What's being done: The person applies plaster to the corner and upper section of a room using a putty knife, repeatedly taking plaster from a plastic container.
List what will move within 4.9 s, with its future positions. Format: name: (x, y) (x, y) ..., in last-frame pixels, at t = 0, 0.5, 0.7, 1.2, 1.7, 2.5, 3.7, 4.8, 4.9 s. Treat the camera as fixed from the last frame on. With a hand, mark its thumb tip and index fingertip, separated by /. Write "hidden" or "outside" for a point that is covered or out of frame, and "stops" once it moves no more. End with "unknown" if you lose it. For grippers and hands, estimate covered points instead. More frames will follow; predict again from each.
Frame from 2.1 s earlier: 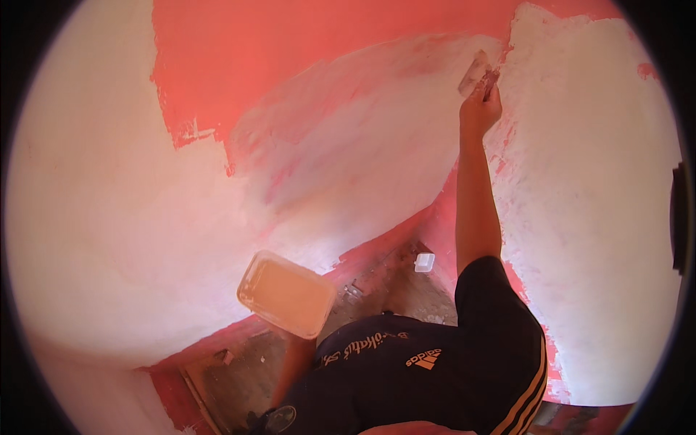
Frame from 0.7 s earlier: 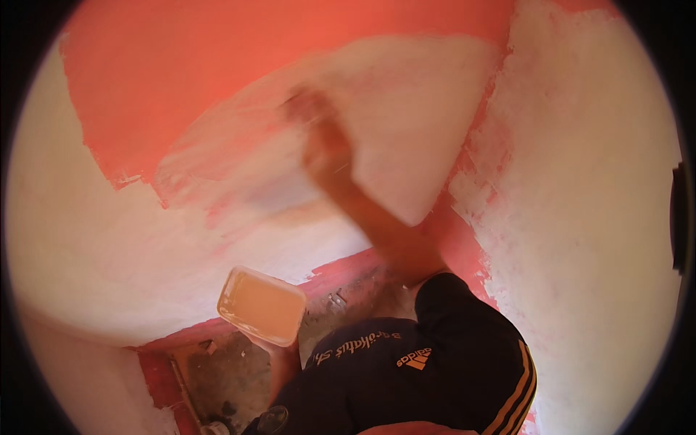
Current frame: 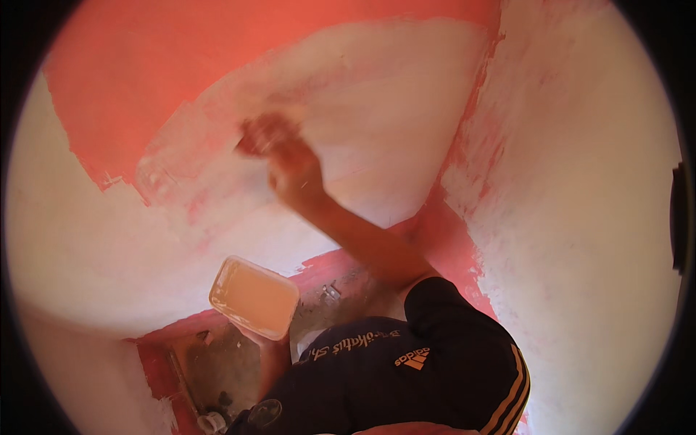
rectangular plastic plaster container: (254, 298) (240, 310) (234, 308) (234, 309) (233, 309) (242, 299) (269, 297) (345, 252) (349, 252)
wide putty knife with red grip: (266, 129) (374, 95) (214, 213) (334, 181) (415, 194) (321, 232) (261, 294) (373, 223) (379, 220)
left hand: (231, 315)/(242, 292) (216, 323)/(222, 302) (213, 321)/(221, 300) (212, 317)/(219, 300) (212, 323)/(220, 303) (217, 305)/(231, 285) (240, 291)/(271, 277) (323, 247)/(350, 226) (329, 246)/(352, 225)
right hand: (281, 138)/(269, 124) (370, 112)/(374, 91) (229, 225)/(216, 214) (332, 188)/(339, 171) (404, 199)/(415, 189) (331, 242)/(334, 230) (264, 297)/(263, 279) (384, 218)/(381, 204) (390, 214)/(387, 201)

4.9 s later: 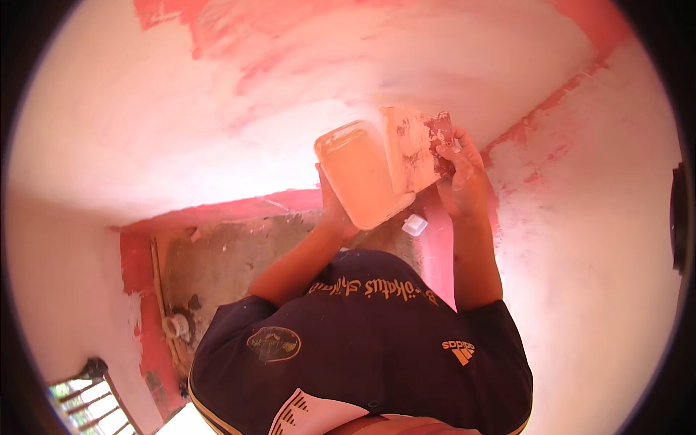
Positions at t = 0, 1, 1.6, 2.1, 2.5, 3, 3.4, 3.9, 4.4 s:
rectangular plastic plaster container: (362, 175) (401, 162) (310, 186) (305, 190) (300, 196) (292, 198) (283, 198) (274, 197) (275, 195)
wide putty knife with red grip: (419, 147) (565, 71) outside (379, 4) (523, 48) (551, 93) (444, 105) (339, 96) (351, 89)
left hand: (337, 157)/(378, 141) (417, 161)/(410, 135) (295, 180)/(306, 165) (312, 193)/(300, 175) (304, 197)/(293, 182) (281, 199)/(287, 183) (260, 199)/(280, 184) (253, 197)/(273, 184) (256, 194)/(274, 180)
right hand: (438, 144)/(439, 126) (574, 80)/(575, 75) (470, 6)/(473, 3) (383, 48)/(384, 20) (517, 52)/(525, 43) (549, 93)/(552, 87) (435, 104)/(440, 95) (337, 112)/(337, 97) (349, 102)/(355, 88)

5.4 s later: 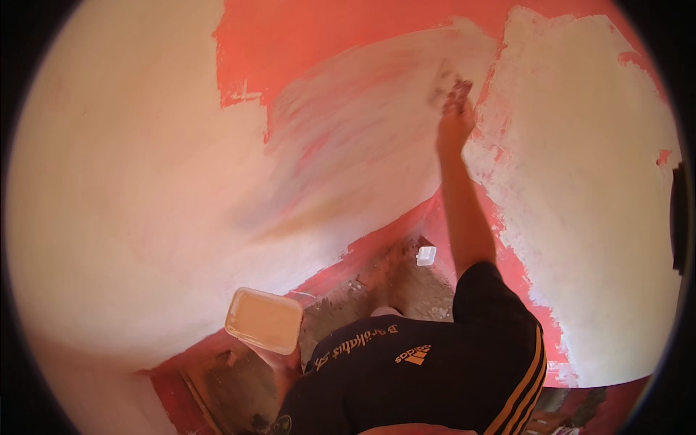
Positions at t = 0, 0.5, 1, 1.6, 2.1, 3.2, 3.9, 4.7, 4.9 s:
rectangular plastic plaster container: (264, 321) (292, 306) (328, 288) (365, 272) (356, 273) (346, 278) (335, 293) (326, 294) (324, 294)
wide putty knife with red grip: (451, 91) (449, 38) (488, 42) (508, 54) (497, 77) (341, 161) (461, 137) (374, 184) (398, 159)
left hand: (245, 334)/(259, 306) (275, 315)/(285, 293) (306, 300)/(321, 276) (344, 287)/(355, 263) (335, 287)/(346, 262) (327, 290)/(337, 267) (315, 306)/(328, 284) (310, 304)/(315, 285) (305, 303)/(312, 283)
right hand: (461, 92)/(456, 82) (450, 47)/(451, 28) (497, 51)/(500, 39) (504, 62)/(505, 55) (492, 85)/(493, 76) (354, 180)/(348, 168) (458, 139)/(459, 133) (378, 204)/(376, 198) (393, 176)/(392, 167)

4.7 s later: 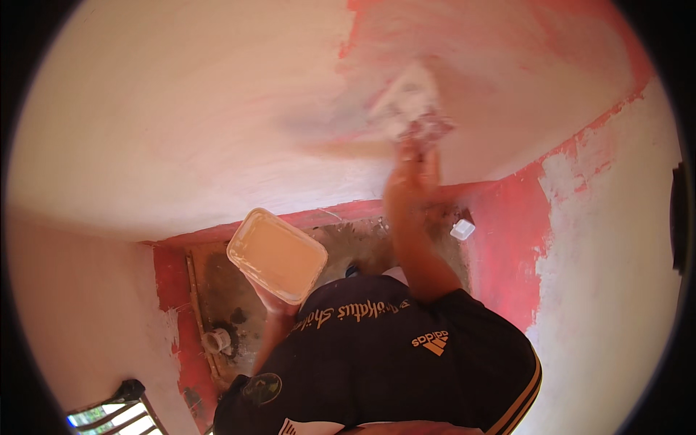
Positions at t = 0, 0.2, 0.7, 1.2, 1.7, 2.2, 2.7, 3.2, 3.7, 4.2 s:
rectangular plastic plaster container: (277, 256) (275, 255) (268, 257) (264, 250) (267, 248) stops
wide putty knife with red grip: (414, 107) (474, 75) (426, 140) (302, 110) (314, 111) (466, 108) (507, 101) (517, 127) (338, 140) (312, 152)
left hand: (246, 265)/(266, 237) (242, 259)/(263, 232) (237, 268)/(252, 238) (235, 263)/(250, 234) (238, 258)/(255, 231) (238, 261)/(255, 235) (238, 256)/(257, 232) (240, 256)/(262, 233) (240, 251)/(263, 232) (242, 251)/(266, 236)
right hand: (409, 143)/(409, 132) (453, 103)/(457, 86) (415, 129)/(423, 105) (329, 146)/(317, 126) (324, 143)/(323, 122) (457, 123)/(468, 106) (497, 118)/(508, 108) (506, 142)/(517, 131) (362, 178)/(355, 161) (335, 182)/(323, 167)

